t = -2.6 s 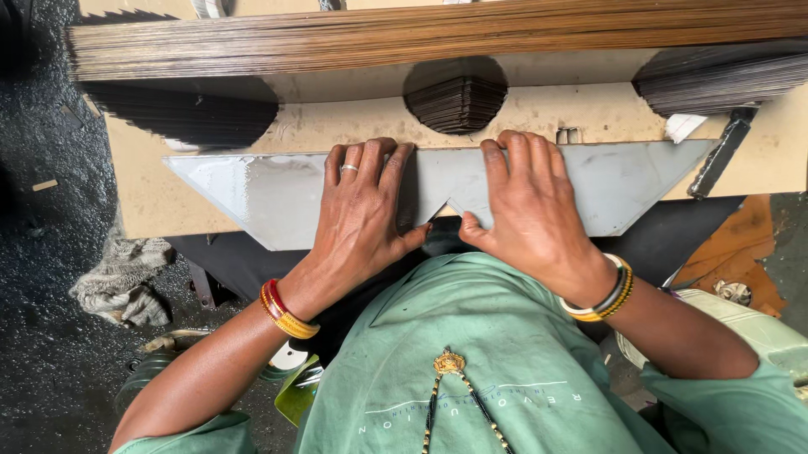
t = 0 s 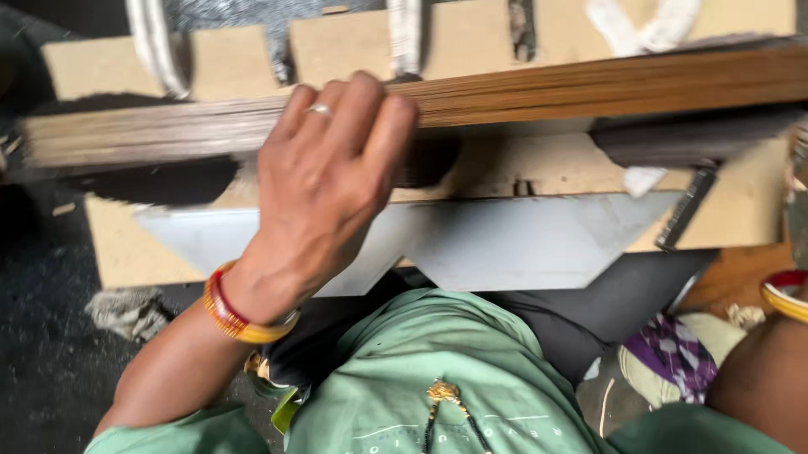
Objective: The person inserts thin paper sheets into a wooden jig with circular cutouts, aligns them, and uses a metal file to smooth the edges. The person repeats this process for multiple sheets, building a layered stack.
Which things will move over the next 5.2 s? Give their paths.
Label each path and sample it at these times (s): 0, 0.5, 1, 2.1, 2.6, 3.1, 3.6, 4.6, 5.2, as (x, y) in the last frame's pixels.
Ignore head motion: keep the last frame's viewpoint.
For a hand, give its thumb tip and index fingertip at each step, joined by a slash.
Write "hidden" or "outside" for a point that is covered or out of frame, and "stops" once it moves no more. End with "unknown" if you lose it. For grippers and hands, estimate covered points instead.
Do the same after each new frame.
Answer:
thin grey notched trapezoid sheet: (436, 130) (404, 133) (410, 129) (386, 135) hidden hidden hidden hidden hidden
thin grey notched trapezoid sheet: (410, 233) (410, 233) (410, 233) (410, 233) (410, 233) (400, 227) (397, 226) (384, 168) (471, 111)
left hand: (382, 136)/(389, 119) (375, 132)/(373, 125) (395, 125)/(396, 6) (356, 120)/(358, 34) (399, 274)/(375, 185) (393, 273)/(367, 197) (391, 274)/(361, 193) (9, 156)/outside (233, 182)/(130, 156)

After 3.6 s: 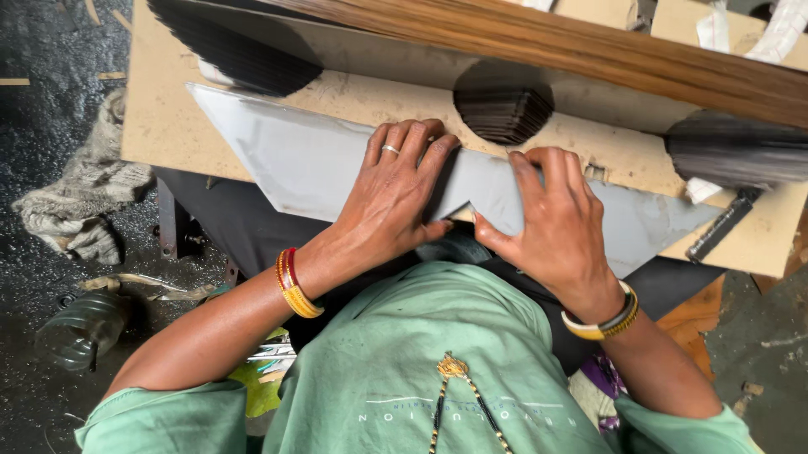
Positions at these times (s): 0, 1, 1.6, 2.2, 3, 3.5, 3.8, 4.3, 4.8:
thin grey notched trapezoid sheet: (470, 180) (483, 116) (523, 105) (526, 80) (469, 94) (446, 79) (448, 77) (471, 56) (510, 67)
left hand: (445, 228)/(453, 135) outside (334, 80)/(266, 3) (348, 75)/outside outside outside (156, 1)/outside outside (168, 11)/outside
right hand: (478, 216)/(514, 157) (566, 213)/(576, 200) (622, 190)/(637, 183) (629, 150)/(647, 149) (549, 162)/(571, 167) (538, 147)/(563, 146) (538, 133)/(565, 133) (573, 106)/(595, 94) (594, 112)/(628, 91)

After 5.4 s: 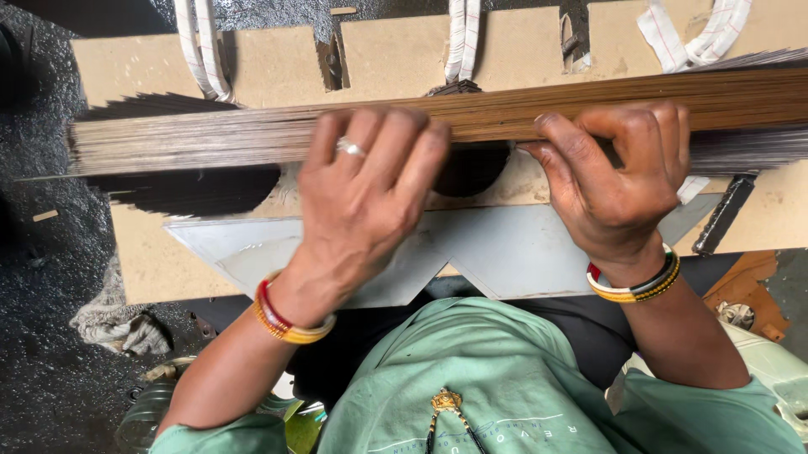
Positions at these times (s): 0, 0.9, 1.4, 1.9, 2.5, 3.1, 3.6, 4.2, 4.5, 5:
dark metal file with taped handle: (723, 214) (723, 214) (734, 211) (718, 196) (680, 159) (657, 186) (637, 182) outside (658, 47) (631, 63)
thin grey notched trapezoid sheet: (467, 141) (494, 150) (486, 144) (484, 144) (474, 144) (473, 143) (473, 140) (470, 141) (457, 144) (452, 145)
left hand: (424, 145)/(427, 127) (409, 151)/(414, 151) (423, 148)/(420, 141) (422, 149)/(422, 138) (418, 148)/(423, 138) (416, 150)/(421, 137) (415, 151)/(423, 135) (409, 150)/(414, 141) (344, 130)/(375, 35) (356, 161)/(366, 27)
right hand: (534, 149)/(548, 124) (743, 244)/(721, 209) (748, 198)/(742, 179) (778, 287)/outside (590, 183)/(609, 168) (599, 202)/(618, 190) (581, 189)/(608, 185) (749, 95)/outside (577, 114)/(638, 10) (608, 138)/(623, 68)

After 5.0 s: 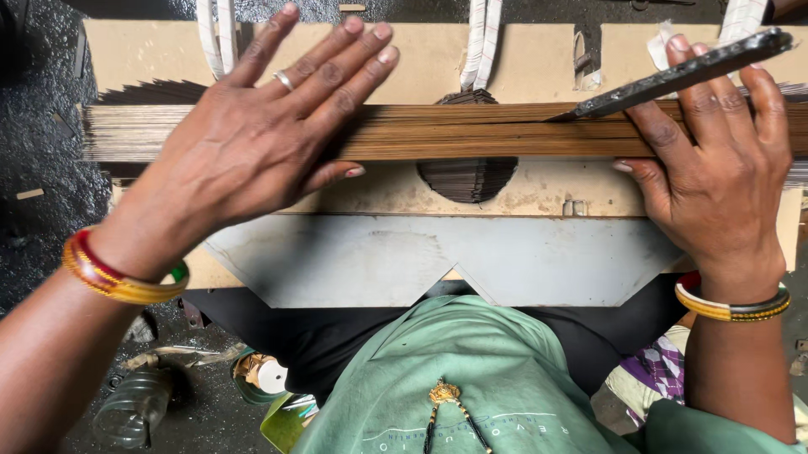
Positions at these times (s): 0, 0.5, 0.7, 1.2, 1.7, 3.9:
thin grey notched trapezoid sheet: (457, 241) (457, 241) (457, 241) (459, 240) (480, 252) (497, 156)
left hand: (374, 167)/(396, 39) (377, 171)/(376, 48) (431, 259)/(443, 193) (431, 290)/(416, 209) (345, 252)/(341, 232) (474, 152)/(490, 51)
right hand: (611, 158)/(630, 94) (616, 161)/(654, 96) (562, 224)/(613, 176) (476, 280)/(503, 214) (606, 280)/(603, 254) (760, 218)/outside

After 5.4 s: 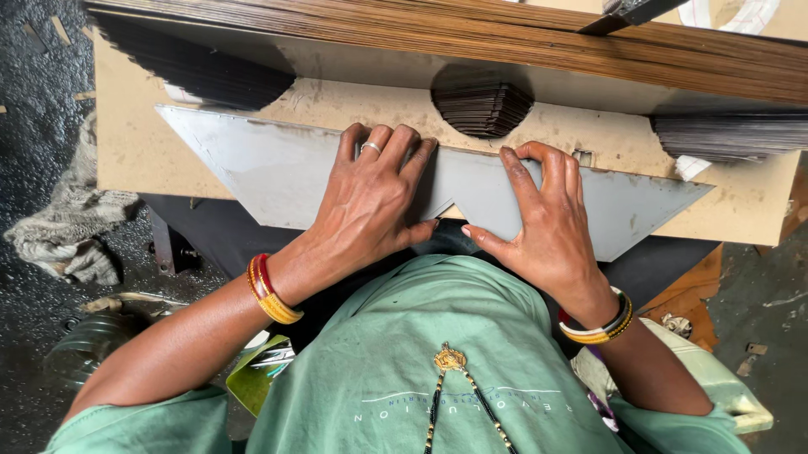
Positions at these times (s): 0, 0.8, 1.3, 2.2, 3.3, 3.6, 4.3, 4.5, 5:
dark metal file with taped handle: (635, 11) (635, 11) (635, 11) (635, 11) (635, 11) (635, 11) (635, 11) (635, 11) outside
thin grey notched trapezoid sheet: (457, 179) (464, 175) (463, 174) (456, 179) (439, 84) (453, 69) (469, 85) (491, 76) (499, 61)
left hand: (425, 233)/(425, 140) (444, 232)/(418, 150) (437, 232)/(428, 138) (383, 199)/(408, 182) outside (99, 26)/outside (247, 38)/outside (445, 69)/(453, 35) (450, 56)/(461, 26)
right hand: (468, 234)/(504, 152) (475, 220)/(503, 149) (455, 218)/(501, 147) (570, 221)/(573, 210) (561, 151)/(562, 152) (595, 122)/(611, 114) (572, 106)/(589, 74) (571, 104)/(588, 76) (616, 43)/(682, 3)

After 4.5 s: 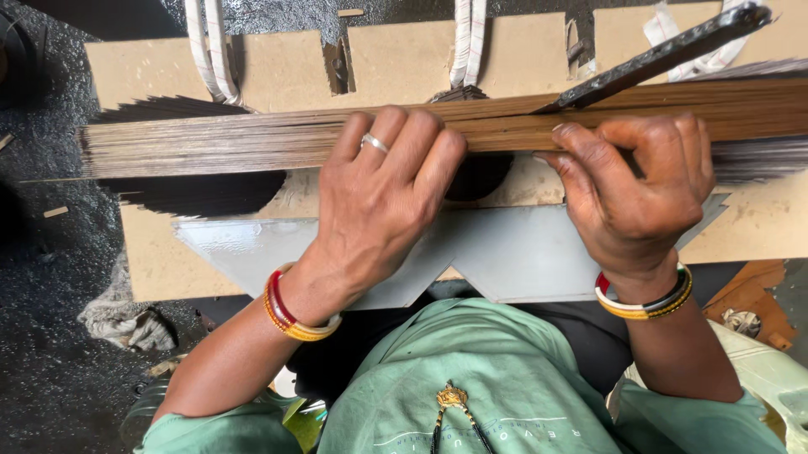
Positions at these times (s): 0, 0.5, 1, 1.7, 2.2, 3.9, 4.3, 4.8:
dark metal file with taped handle: (656, 59) (635, 60) (720, 236) (625, 244) (645, 179) (634, 68) stops
thin grey notched trapezoid sheet: (473, 153) (480, 154) (491, 156) (485, 154) (481, 150) (423, 139) (452, 160) (454, 162)
left hand: (424, 167)/(423, 143) (427, 153)/(429, 135) (428, 154)/(434, 138) (430, 153)/(443, 132) (427, 152)/(436, 138) (286, 174)/(274, 38) (323, 185)/(323, 53) (338, 181)/(315, 78)
right hand: (560, 161)/(569, 141) (582, 129)/(638, 92) (697, 220)/(730, 211) (607, 253)/(634, 232) (633, 176)/(643, 162) (594, 148)/(610, 94) (598, 158)/(620, 84) (606, 158)/(653, 70)

